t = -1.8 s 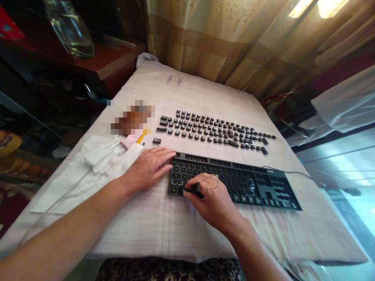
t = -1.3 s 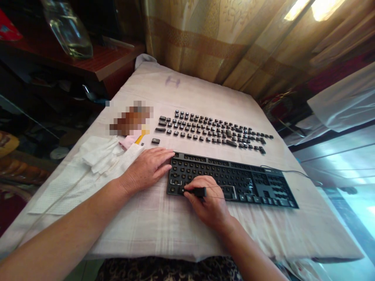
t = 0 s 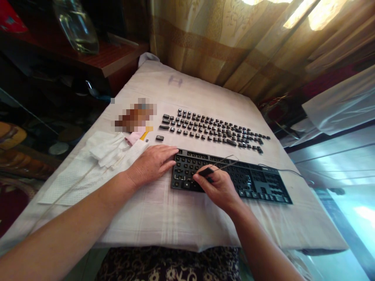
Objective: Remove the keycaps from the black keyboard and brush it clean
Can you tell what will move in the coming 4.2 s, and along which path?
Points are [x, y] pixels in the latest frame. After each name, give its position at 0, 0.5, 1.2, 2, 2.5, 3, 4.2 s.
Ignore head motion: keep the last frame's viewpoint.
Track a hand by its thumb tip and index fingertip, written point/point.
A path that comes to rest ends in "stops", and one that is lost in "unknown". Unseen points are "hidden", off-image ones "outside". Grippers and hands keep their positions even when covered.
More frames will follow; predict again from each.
wire keycap puller with black handle: [209, 170] [203, 175] [201, 174] [214, 166] [213, 170] [213, 172] [203, 169]
small black keycap: [186, 185] [186, 184] [185, 183] [195, 176] [192, 176] [192, 174] [200, 174]
left hand: [174, 162]/[179, 152] [174, 162]/[179, 152] [175, 162]/[179, 152] [177, 163]/[181, 154] [190, 179]/[188, 175] [188, 178]/[188, 176] [186, 170]/[187, 165]
right hand: [195, 173]/[196, 179] [188, 178]/[190, 187] [187, 178]/[186, 183] [199, 169]/[195, 175] [198, 171]/[194, 175] [198, 172]/[193, 172] [205, 177]/[198, 174]

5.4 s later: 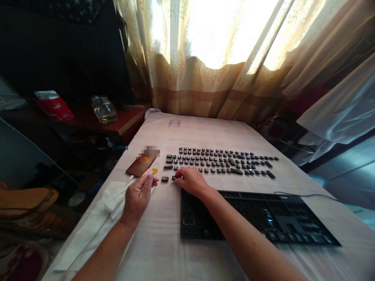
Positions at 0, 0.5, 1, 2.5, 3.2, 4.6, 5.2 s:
wire keycap puller with black handle: hidden hidden hidden hidden [230, 211] [222, 222] [228, 211]
small black keycap: [206, 233] [206, 233] [206, 233] [206, 233] [206, 233] [209, 233] [213, 228]
left hand: [151, 174]/[156, 182] [155, 176]/[158, 182] [165, 180]/[167, 176] [172, 191]/[178, 186] [174, 195]/[180, 190] [183, 204]/[185, 192] [185, 207]/[189, 197]
right hand: [176, 179]/[174, 178] [176, 180]/[173, 178] [177, 177]/[176, 176] [217, 214]/[207, 213] [216, 226]/[219, 216] [210, 229]/[209, 227] [214, 222]/[217, 221]

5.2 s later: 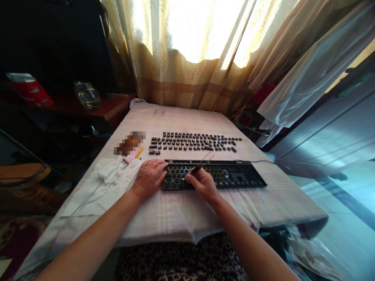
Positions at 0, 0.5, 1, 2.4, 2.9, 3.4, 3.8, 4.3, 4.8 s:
wire keycap puller with black handle: [196, 169] [187, 174] [188, 176] hidden hidden hidden hidden [190, 177] [197, 176]
small black keycap: [184, 180] [177, 180] [177, 178] [174, 160] [164, 153] stops
left hand: [165, 172]/[169, 166] [176, 182]/[176, 178] [171, 178]/[169, 174] [161, 169]/[160, 164] [152, 164]/[153, 162] [151, 164]/[153, 162] [151, 164]/[153, 162] [152, 164]/[153, 162] [163, 172]/[165, 170]
right hand: [185, 176]/[188, 178] [179, 177]/[179, 179] [179, 177]/[177, 178] [177, 164]/[174, 161] [166, 154]/[165, 155] [165, 155]/[165, 155] [165, 155]/[165, 155] [181, 157]/[177, 159] [192, 180]/[188, 181]

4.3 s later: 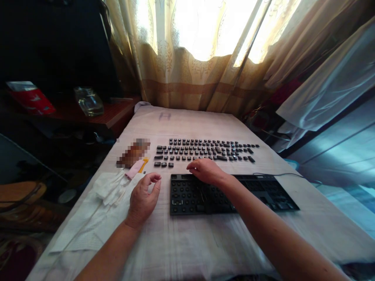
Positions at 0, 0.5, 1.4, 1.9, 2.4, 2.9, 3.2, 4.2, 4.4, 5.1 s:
wire keycap puller with black handle: [202, 195] [210, 194] [226, 193] [224, 196] [219, 197] [224, 201] [226, 203] [230, 197] [227, 198] [244, 193]
long black spacebar keycap: [217, 208] [217, 208] [217, 208] [211, 212] [208, 210] [208, 211] [209, 212] [209, 209] [210, 211] [216, 211]
left hand: [157, 181]/[159, 179] [171, 192]/[173, 189] [191, 214]/[194, 212] [192, 216]/[202, 207] [193, 216]/[201, 206] [193, 215]/[199, 204] [193, 214]/[199, 204] [192, 213]/[197, 204] [192, 213]/[197, 205] [198, 208]/[199, 205]
right hand: [191, 170]/[186, 171] [205, 201]/[199, 201] [218, 201]/[219, 200] [214, 201]/[218, 197] [212, 205]/[214, 203] [214, 204]/[215, 203] [216, 204]/[217, 205] [217, 201]/[218, 202] [216, 202]/[217, 203] [236, 196]/[230, 195]

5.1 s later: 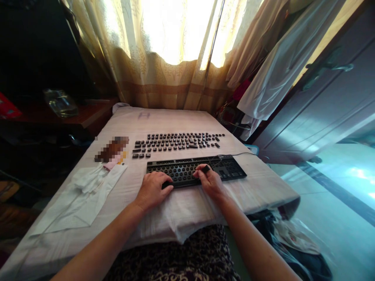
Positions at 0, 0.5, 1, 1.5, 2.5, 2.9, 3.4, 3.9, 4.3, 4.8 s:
wire keycap puller with black handle: [206, 169] [204, 164] [200, 168] [190, 172] [189, 173] [189, 172] [191, 173] [186, 175] [187, 171] [190, 167]
right hand: [198, 171]/[195, 171] [196, 167]/[194, 175] [191, 173]/[190, 173] [182, 178]/[185, 179] [181, 178]/[184, 179] [182, 179]/[185, 180] [184, 178]/[188, 181] [177, 180]/[180, 180] [179, 177]/[181, 179] [181, 173]/[182, 175]

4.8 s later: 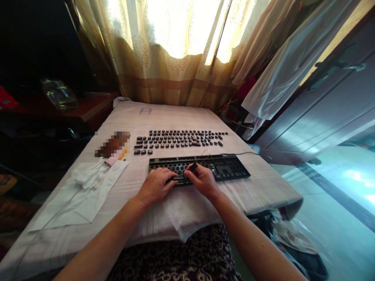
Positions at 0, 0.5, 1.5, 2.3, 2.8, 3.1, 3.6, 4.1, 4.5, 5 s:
wire keycap puller with black handle: [194, 165] [193, 160] [202, 181] [198, 152] [191, 153] stops
long black spacebar keycap: [180, 179] [179, 172] [172, 164] [168, 163] [169, 163] [169, 166] [185, 175] [186, 181] [186, 181] [185, 167]
left hand: [176, 182]/[177, 178] [174, 174]/[176, 171] [161, 167]/[159, 165] [158, 162]/[156, 164] [159, 161]/[157, 165] [159, 163]/[158, 165] [173, 177]/[176, 173] [175, 183]/[178, 179] [175, 181]/[177, 179] [173, 174]/[172, 175]
right hand: [184, 171]/[185, 174] [183, 166]/[185, 169] [202, 182]/[201, 185] [196, 156]/[202, 154] [190, 153]/[192, 153] [180, 165]/[174, 168] [199, 176]/[194, 174] [200, 181]/[195, 178] [199, 180]/[195, 179] [198, 167]/[195, 168]

